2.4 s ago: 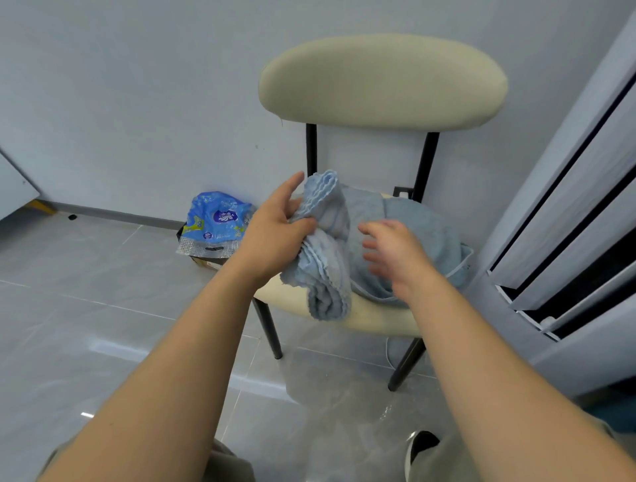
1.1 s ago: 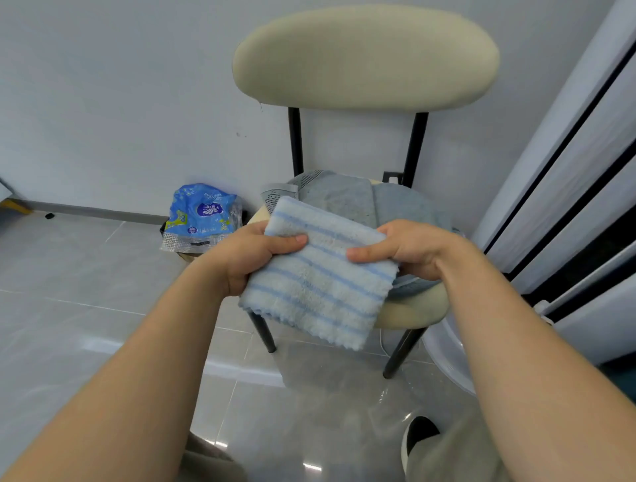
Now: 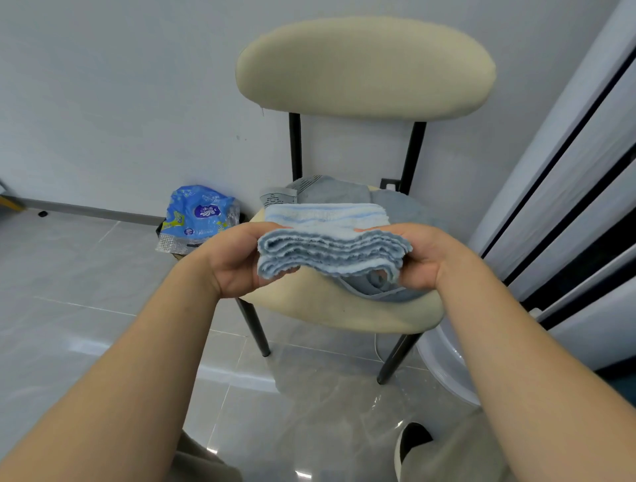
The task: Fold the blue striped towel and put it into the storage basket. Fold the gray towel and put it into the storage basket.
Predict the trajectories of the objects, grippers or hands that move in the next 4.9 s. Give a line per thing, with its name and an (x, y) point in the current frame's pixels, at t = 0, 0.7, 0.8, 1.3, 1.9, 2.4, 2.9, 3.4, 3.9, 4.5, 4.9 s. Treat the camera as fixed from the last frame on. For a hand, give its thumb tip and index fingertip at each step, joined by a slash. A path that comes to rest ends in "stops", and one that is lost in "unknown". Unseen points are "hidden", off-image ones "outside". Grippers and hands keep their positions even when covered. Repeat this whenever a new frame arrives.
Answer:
blue striped towel: (331, 244) (311, 241) (304, 241) (240, 208) hidden outside outside outside outside outside outside
left hand: (290, 238)/(309, 243) (265, 206)/(288, 224) (277, 230)/(280, 227) (222, 263)/(231, 236) unknown
right hand: (364, 240)/(350, 245) (351, 207)/(334, 231) (330, 229)/(341, 230) (285, 244)/(277, 216) outside outside outside outside outside outside outside

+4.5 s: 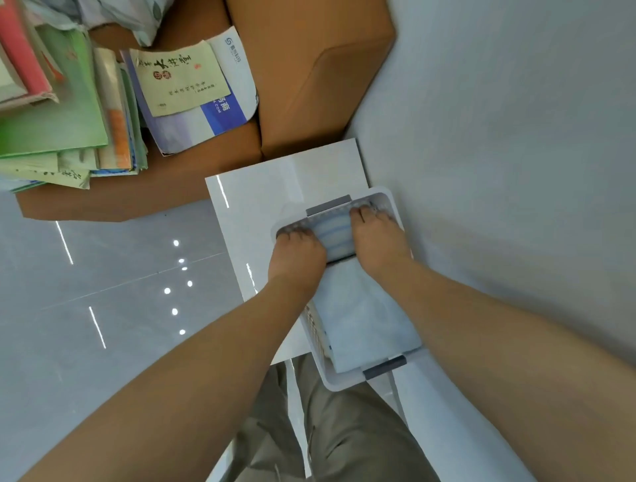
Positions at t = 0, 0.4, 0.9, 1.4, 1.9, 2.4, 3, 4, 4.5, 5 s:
blue striped towel: (335, 236) (346, 253) (345, 396) hidden hidden hidden hidden hidden hidden hidden
left hand: (297, 255)/(299, 230) (301, 282)/(307, 273) outside outside outside outside outside outside outside outside
right hand: (370, 234)/(361, 209) (385, 257)/(377, 242) outside outside outside outside outside outside outside outside

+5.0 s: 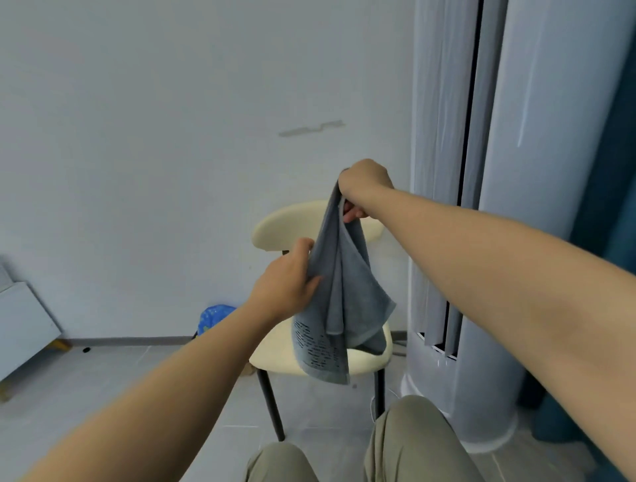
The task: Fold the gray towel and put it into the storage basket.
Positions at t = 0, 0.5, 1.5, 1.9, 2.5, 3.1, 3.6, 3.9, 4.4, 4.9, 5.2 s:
gray towel: (341, 288) (338, 268) (309, 296) (307, 301) (308, 295) (322, 294) (280, 315) (302, 318) (329, 287) (334, 268) (340, 264)
left hand: (317, 275)/(310, 250) (334, 260)/(318, 279) (237, 265)/(240, 268) (214, 250)/(224, 252) (209, 253)/(227, 251) (221, 246)/(233, 236) (297, 230)/(285, 210) (292, 230)/(278, 217) (309, 232)/(306, 219) (300, 267)/(304, 258) (261, 253)/(249, 257)
right hand: (351, 184)/(344, 201) (327, 167)/(320, 184) (391, 206)/(389, 209) (388, 219)/(388, 225) (371, 223)/(375, 227) (387, 220)/(389, 230) (296, 232)/(298, 222) (294, 222)/(297, 223) (324, 198)/(313, 208) (354, 164)/(343, 164) (379, 174)/(371, 161)

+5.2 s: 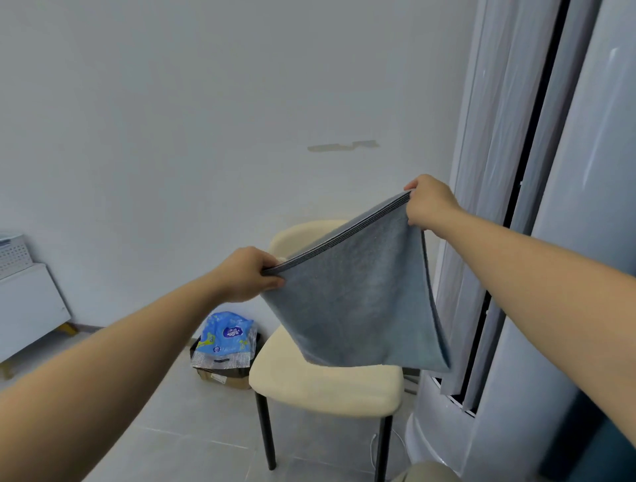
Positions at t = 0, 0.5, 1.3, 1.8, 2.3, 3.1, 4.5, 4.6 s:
gray towel: (358, 293) (336, 296) (322, 312) (329, 339) (321, 290) (323, 347) (332, 427) (328, 426)
left hand: (277, 281)/(264, 284) (264, 254)/(263, 251) (227, 254)/(230, 257) (241, 295)/(239, 288) (260, 253)/(261, 251) (269, 388)/(271, 380) (272, 388)/(272, 389) (276, 383)/(273, 386)
right hand: (415, 208)/(407, 192) (429, 214)/(412, 209) (400, 236)/(402, 234) (401, 287)/(409, 284) (377, 242)/(383, 243) (385, 375)/(380, 373) (386, 390)/(386, 388) (382, 386)/(382, 386)

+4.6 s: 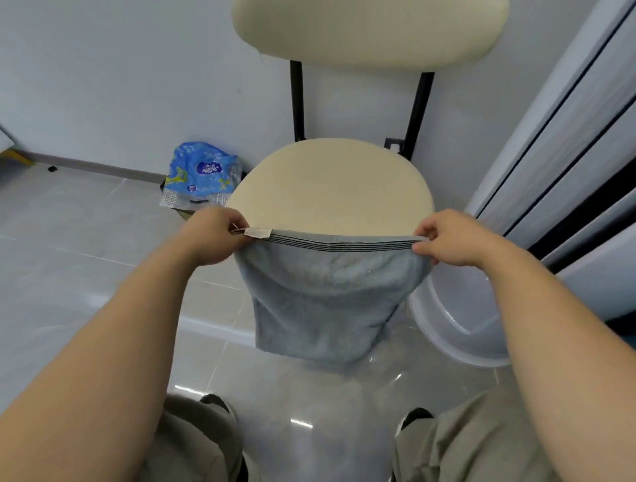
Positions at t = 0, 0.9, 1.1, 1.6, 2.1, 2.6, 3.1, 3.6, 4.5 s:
gray towel: (328, 293) (330, 149) (362, 61) (336, 200) (332, 243) (328, 238) (326, 231) (330, 224) (309, 263)
left hand: (252, 235)/(247, 238) (204, 50)/(200, 44) (213, 71)/(205, 70) (246, 221)/(248, 221) (240, 215)/(243, 218) (248, 201)/(247, 198) (245, 198)/(245, 197) (219, 202)/(219, 200) (194, 239)/(186, 242)
right hand: (414, 247)/(414, 247) (487, 60)/(491, 60) (489, 80)/(494, 83) (430, 210)/(437, 220) (409, 209)/(408, 209) (394, 191)/(397, 190) (387, 189)/(393, 182) (429, 178)/(438, 169) (421, 220)/(415, 218)

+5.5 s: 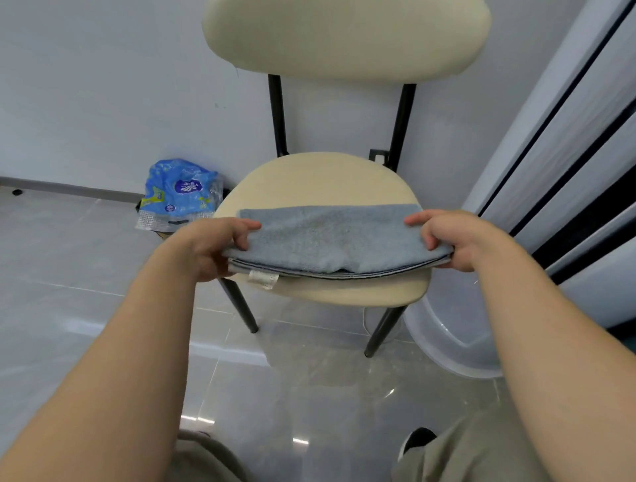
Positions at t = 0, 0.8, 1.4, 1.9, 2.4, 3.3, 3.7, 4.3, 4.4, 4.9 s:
gray towel: (333, 241) (344, 239) (355, 242) (347, 241) (332, 242) (333, 236) (331, 263) (327, 66) (318, 221) outside
left hand: (243, 252)/(264, 229) (265, 233)/(261, 203) (333, 198)/(327, 148) (344, 200)/(336, 154) (335, 210)/(346, 172) (317, 225)/(324, 188) (319, 247)/(328, 188) (210, 54)/(236, 41) (265, 203)/(282, 206) outside
right hand: (437, 250)/(405, 226) (419, 234)/(419, 193) (369, 213)/(370, 159) (352, 225)/(344, 168) (365, 179)/(354, 165) (358, 238)/(374, 220) (351, 245)/(345, 218) (395, 36)/(393, 44) (356, 198)/(370, 213) outside

